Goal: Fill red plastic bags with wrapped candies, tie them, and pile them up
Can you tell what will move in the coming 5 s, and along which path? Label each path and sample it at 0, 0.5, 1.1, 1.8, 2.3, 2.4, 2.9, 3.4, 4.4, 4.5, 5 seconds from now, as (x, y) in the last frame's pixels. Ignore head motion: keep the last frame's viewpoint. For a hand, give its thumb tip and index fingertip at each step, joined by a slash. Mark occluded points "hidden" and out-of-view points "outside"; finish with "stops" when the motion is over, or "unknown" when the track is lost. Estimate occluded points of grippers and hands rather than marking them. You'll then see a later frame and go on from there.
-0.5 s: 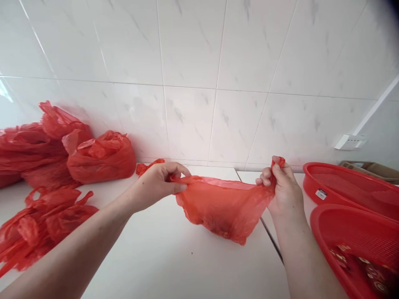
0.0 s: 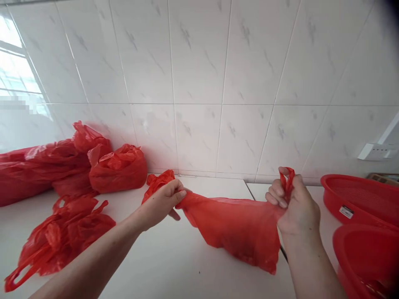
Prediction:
red plastic bag filled with candies: (236, 230) (229, 236) (242, 254) (244, 245) (243, 248) (244, 247) (243, 253) (165, 234) (87, 233) stops
empty crumpled red plastic bag: (158, 182) (158, 182) (158, 182) (158, 182) (158, 182) (158, 182) (158, 182) (158, 182) (162, 181) (162, 182) (203, 192)
left hand: (188, 191)/(181, 198) (205, 167)/(205, 148) (243, 193)/(241, 181) (234, 191)/(229, 201) (230, 211)/(228, 217) (222, 239)/(221, 246) (240, 275)/(238, 219) (148, 235)/(162, 230) (159, 194)/(155, 180) (161, 194)/(161, 187) (198, 230)/(199, 211)
right hand: (296, 174)/(280, 172) (282, 174)/(265, 174) (243, 187)/(237, 203) (243, 202)/(235, 191) (247, 198)/(236, 190) (248, 197)/(241, 192) (248, 209)/(247, 206) (248, 211)/(247, 208) (244, 211)/(241, 209) (244, 211)/(241, 210) (237, 205)/(235, 206)

